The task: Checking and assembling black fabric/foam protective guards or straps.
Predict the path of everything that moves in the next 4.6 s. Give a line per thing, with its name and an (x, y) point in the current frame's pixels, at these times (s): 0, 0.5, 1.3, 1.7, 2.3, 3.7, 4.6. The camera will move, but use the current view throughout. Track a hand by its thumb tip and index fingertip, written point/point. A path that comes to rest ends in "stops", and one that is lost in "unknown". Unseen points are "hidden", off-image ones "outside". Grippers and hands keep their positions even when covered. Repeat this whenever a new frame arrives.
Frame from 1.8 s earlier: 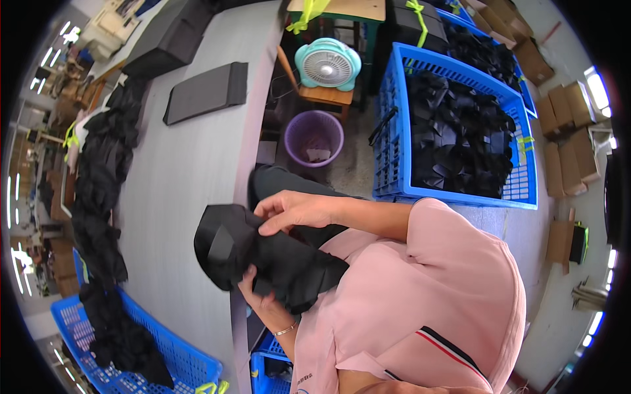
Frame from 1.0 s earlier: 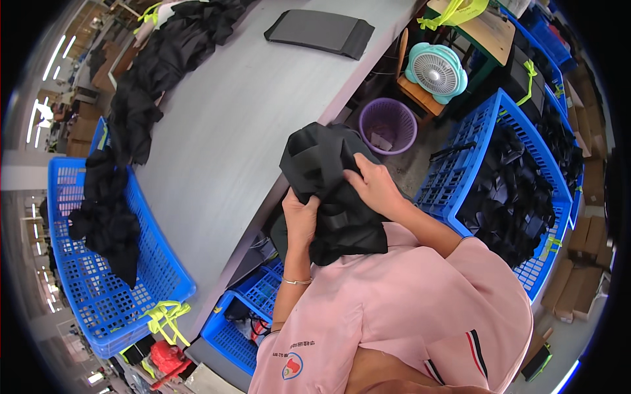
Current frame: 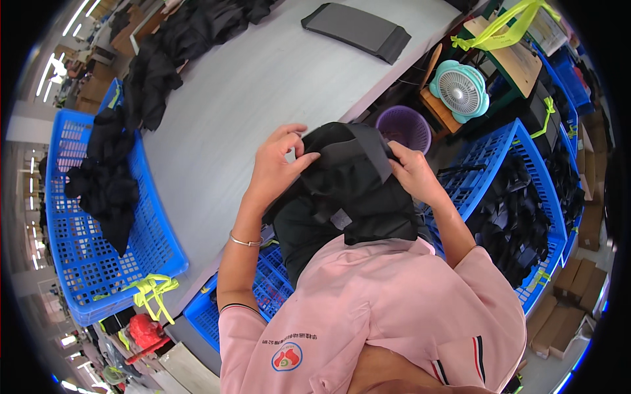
black fabric guard with straps: (357, 182) (350, 181) (301, 154) (290, 149) (285, 143) (504, 225) (485, 219)
black fabric guard with straps: hidden hidden hidden hidden hidden (521, 271) (513, 283)
left hand: (307, 153)/(298, 149) (308, 136)/(306, 137) (238, 135)/(245, 139) (229, 141)/(236, 143) (233, 134)/(235, 142) (241, 139)/(242, 139) (229, 143)/(228, 142)
right hand: (386, 162)/(388, 155) (359, 157)/(354, 157) (375, 145)/(363, 150) (347, 154)/(343, 162) (337, 143)/(343, 151) (501, 247)/(503, 247) (493, 272)/(500, 271)

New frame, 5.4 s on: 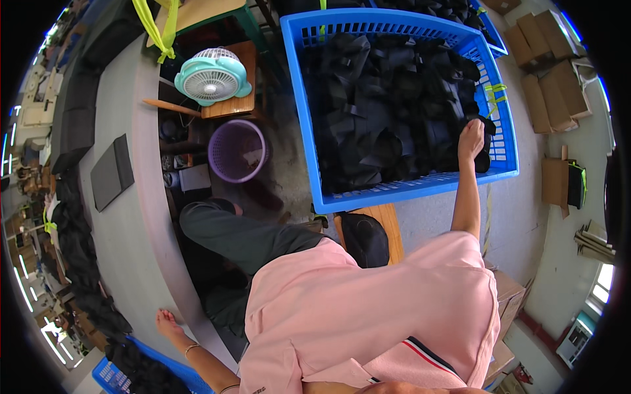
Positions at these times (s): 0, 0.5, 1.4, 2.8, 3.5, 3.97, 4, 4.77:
black fabric guard sleeve: hidden hidden hidden (169, 325) (150, 291) (145, 290) (146, 286) (177, 290)
bunch of black fabric sleeves: hidden hidden (151, 386) (146, 351) (150, 338) stops
left hand: (157, 310)/(157, 308) (162, 302)/(162, 300) (154, 358)/(155, 371) (172, 331)/(154, 337) (152, 310)/(142, 313) (154, 301)/(151, 299) (157, 301)/(155, 298) (218, 307)/(215, 307)
right hand: (465, 125)/(467, 124) (424, 150)/(425, 152) (212, 184)/(201, 175) (165, 311)/(147, 305) (170, 299)/(168, 291) (179, 281)/(174, 280) (184, 277)/(178, 276) (137, 262)/(149, 279)

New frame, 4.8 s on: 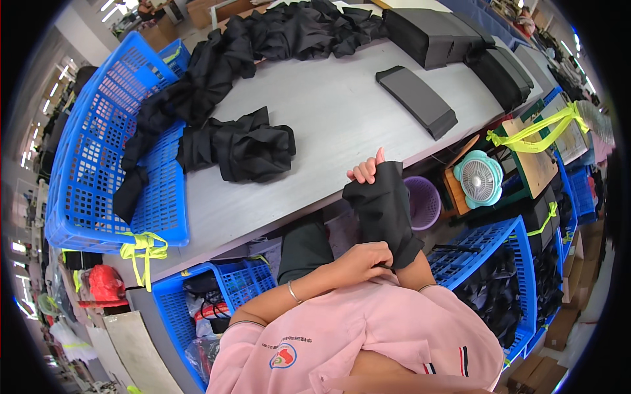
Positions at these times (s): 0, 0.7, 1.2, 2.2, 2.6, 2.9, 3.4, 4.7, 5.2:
black fabric guard sleeve: (383, 212) (315, 176) (345, 231) (323, 240) (288, 222) (316, 228) (344, 222) (346, 151) (345, 148)
left hand: (392, 265)/(385, 261) (281, 125)/(288, 130) (336, 189)/(344, 192) (339, 181)/(343, 177) (294, 176)/(294, 165) (319, 205)/(315, 187) (352, 216)/(351, 192) (313, 189)/(313, 184) (331, 166)/(329, 153)
right hand: (384, 151)/(374, 170) (364, 222)/(367, 215) (352, 167)/(350, 179) (360, 205)/(361, 194) (370, 208)/(369, 200) (343, 215)/(346, 214) (373, 176)/(366, 176) (400, 145)/(398, 143) (361, 167)/(363, 162)

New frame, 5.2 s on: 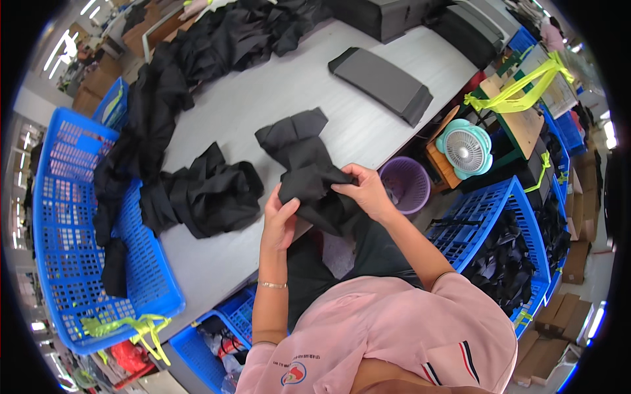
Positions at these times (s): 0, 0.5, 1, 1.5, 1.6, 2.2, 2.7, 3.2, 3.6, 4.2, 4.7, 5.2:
black fabric guard sleeve: (308, 169) (303, 156) (304, 156) (296, 149) (297, 149) (297, 149) (297, 149) (297, 149) (298, 142) (338, 162) (350, 176) (346, 185)
dark gray foam insert: (382, 84) (382, 84) (382, 84) (382, 84) (382, 84) (376, 106) (375, 226) (356, 229) (345, 206) hidden hidden hidden
left hand: (297, 199)/(292, 180) (325, 194)/(316, 180) (281, 189)/(270, 180) (284, 197)/(264, 176) (284, 196)/(258, 181) (333, 228)/(335, 213) (368, 232)/(389, 220) (359, 235)/(354, 222) (296, 188)/(296, 158) (347, 240)/(352, 215) (348, 234)/(322, 209) (351, 239)/(347, 217)
right hand: (332, 186)/(333, 178) (331, 186)/(331, 174) (341, 163)/(349, 152) (342, 158)/(340, 132) (363, 124)/(370, 99) (390, 147)/(391, 140) (388, 267)/(388, 260) (383, 257)/(383, 236) (374, 230)/(370, 210) (355, 205)/(353, 192) (367, 196)/(356, 183) (364, 200)/(353, 192)

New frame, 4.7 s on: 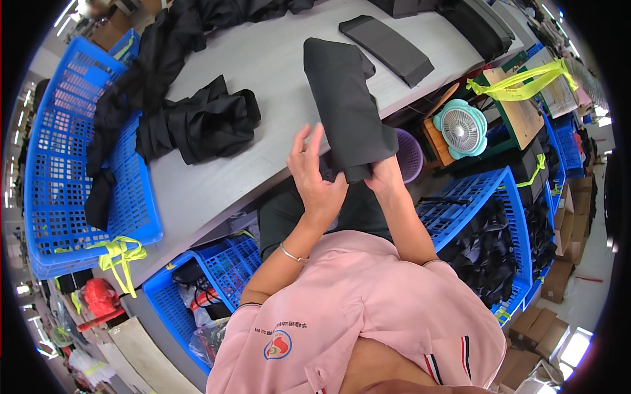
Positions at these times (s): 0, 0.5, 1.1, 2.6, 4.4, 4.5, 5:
black fabric guard sleeve: (348, 108) (343, 118) (346, 113) (329, 126) (452, 196) (495, 238) hidden
left hand: (340, 164)/(318, 127) (342, 170)/(342, 139) (327, 176)/(319, 146) (313, 163)/(315, 153) (356, 169)/(361, 151) (313, 157)/(315, 142) (281, 154)/(282, 147)
right hand: (363, 129)/(353, 119) (359, 136)/(349, 129) (350, 138)/(345, 129) (316, 184)/(319, 172) (448, 226)/(449, 223) (483, 262)/(484, 263) (471, 242)/(475, 238)

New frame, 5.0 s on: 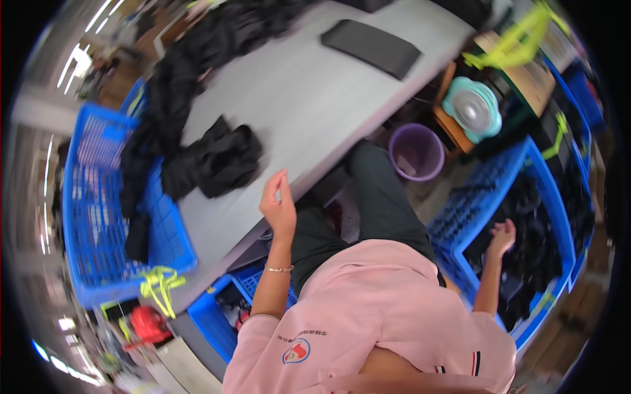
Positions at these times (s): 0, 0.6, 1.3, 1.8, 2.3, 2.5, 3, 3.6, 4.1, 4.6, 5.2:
black fabric guard sleeve: hidden (256, 159) (313, 131) (376, 149) (378, 156) (372, 138) (345, 122) (302, 170) (322, 195) (356, 222) (301, 231)
black fabric guard sleeve: hidden (230, 141) (289, 123) (289, 123) (289, 123) (276, 121) (227, 141) stops
left hand: (282, 180)/(282, 173) (232, 167)/(227, 162) (353, 202)/(352, 193) (346, 168)/(332, 149) (340, 130)/(339, 132) (316, 123)/(314, 116) (332, 169)/(330, 164) (260, 134)/(268, 134) (274, 168)/(289, 167) (353, 217)/(357, 195) (276, 166)/(283, 152)
right hand: (504, 225)/(507, 219) (266, 175)/(256, 172) (284, 122)/(278, 120) (344, 109)/(333, 106) (347, 119)/(338, 113) (335, 120)/(326, 114) (307, 115)/(303, 106) (348, 202)/(342, 189) (335, 157)/(333, 164) (298, 229)/(297, 223) (335, 193)/(336, 187)

